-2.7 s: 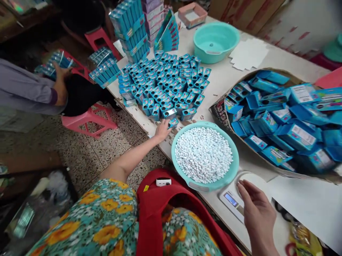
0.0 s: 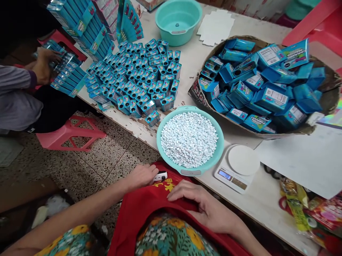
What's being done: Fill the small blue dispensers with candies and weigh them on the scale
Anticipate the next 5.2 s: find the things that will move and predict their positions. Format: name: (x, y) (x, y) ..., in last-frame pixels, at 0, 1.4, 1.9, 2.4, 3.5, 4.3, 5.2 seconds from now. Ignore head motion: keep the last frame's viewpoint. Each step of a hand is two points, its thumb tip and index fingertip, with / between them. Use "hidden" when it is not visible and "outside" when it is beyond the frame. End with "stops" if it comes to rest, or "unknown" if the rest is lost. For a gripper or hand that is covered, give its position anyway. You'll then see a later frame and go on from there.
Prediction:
small blue candy dispenser: hidden hidden hidden hidden (338, 110) outside (243, 161)
left hand: (155, 179)/(154, 174) (137, 179)/(140, 177) unknown
right hand: (179, 214)/(169, 204) (207, 189)/(200, 185) unknown

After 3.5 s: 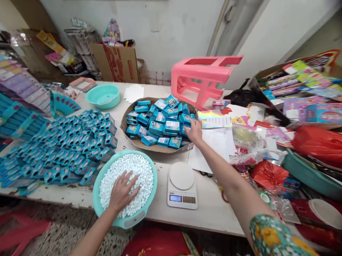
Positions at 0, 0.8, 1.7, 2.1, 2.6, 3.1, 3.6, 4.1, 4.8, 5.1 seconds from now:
small blue candy dispenser: (186, 130) (194, 134) (142, 191) (131, 189) (133, 182) (132, 181) (131, 180) (130, 182) (140, 185) (143, 183)
handful of white candies: hidden hidden (119, 173) (114, 181) (116, 176) (113, 175) stops
left hand: (136, 187)/(139, 177) (134, 173)/(134, 169) (118, 163)/(120, 167) (115, 166)/(117, 171) (114, 160)/(117, 166) (113, 159)/(116, 168) (113, 157)/(117, 163) (116, 156)/(119, 162) (136, 166)/(137, 163) (136, 168)/(134, 171)
right hand: (185, 126)/(189, 119) (193, 138)/(193, 135) (132, 194)/(141, 185) (120, 193)/(125, 184) (123, 185)/(128, 177) (122, 185)/(126, 177) (122, 184)/(126, 176) (124, 183)/(127, 174) (132, 187)/(139, 177) (135, 186)/(141, 177)

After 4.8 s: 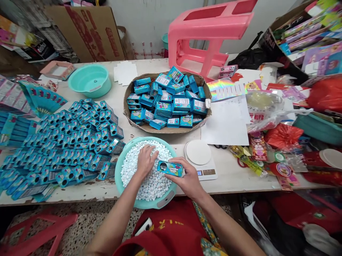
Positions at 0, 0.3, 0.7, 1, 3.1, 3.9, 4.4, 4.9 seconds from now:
small blue candy dispenser: (170, 169) (171, 166) (155, 169) (155, 166) (203, 148) stops
small blue candy dispenser: (158, 124) (158, 124) (158, 124) (158, 124) (155, 122) (170, 169) (179, 179) (156, 172)
handful of white candies: (143, 163) (142, 163) (141, 163) (141, 161) hidden hidden hidden (138, 168)
left hand: (156, 151)/(156, 148) (157, 153)/(155, 156) (137, 148)/(139, 156) (135, 147)/(138, 155) (158, 118)/(153, 116) (158, 171)/(156, 164) (148, 160)/(144, 156) (135, 155)/(137, 158)
right hand: (166, 174)/(169, 162) (167, 171)/(170, 162) (151, 174)/(151, 165) (150, 172)/(151, 163) (213, 151)/(222, 143) (175, 174)/(176, 163) (178, 177)/(181, 171) (150, 179)/(153, 169)

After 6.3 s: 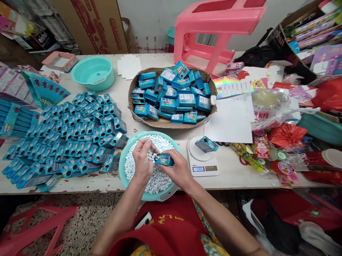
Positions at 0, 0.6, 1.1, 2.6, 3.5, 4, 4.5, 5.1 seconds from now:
small blue candy dispenser: (164, 160) (165, 161) (175, 163) (163, 164) (183, 165) (243, 168) (244, 166) (244, 171)
handful of white candies: (151, 156) (156, 154) hidden (152, 158) (152, 151) hidden hidden (186, 139)
left hand: (150, 140)/(151, 144) (153, 140)/(155, 142) (166, 151)/(163, 147) (147, 141)/(149, 150) (151, 136)/(152, 143) (219, 118)/(215, 128) (222, 116)/(217, 125) (188, 134)/(188, 132)
right hand: (159, 164)/(161, 155) (160, 164)/(162, 156) (174, 170)/(178, 158) (160, 169)/(161, 159) (180, 171)/(185, 159) (240, 170)/(243, 165) (242, 168)/(245, 165) (242, 172)/(246, 169)

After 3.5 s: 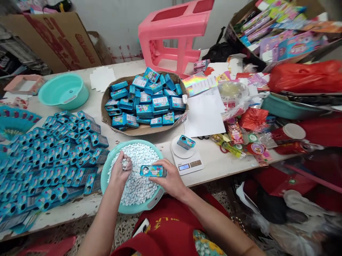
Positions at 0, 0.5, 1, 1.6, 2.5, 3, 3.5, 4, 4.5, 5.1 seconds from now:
small blue candy dispenser: (152, 171) (212, 160) (215, 158) (216, 163) (218, 164) (222, 163) (219, 162) stops
handful of white candies: (126, 163) hidden hidden (159, 143) hidden hidden hidden hidden hidden hidden
left hand: (124, 148)/(125, 155) (185, 118)/(184, 127) (187, 116)/(186, 124) (159, 138)/(160, 137) (188, 136)/(191, 138) (189, 134)/(192, 134) (191, 135)/(190, 136) (185, 151)/(185, 151) (186, 148)/(184, 148) (150, 154)/(145, 153)
right hand: (150, 178)/(153, 165) (209, 163)/(213, 157) (213, 160)/(216, 156) (214, 164)/(218, 160) (217, 165)/(220, 161) (221, 164)/(224, 160) (218, 163)/(222, 159) stops

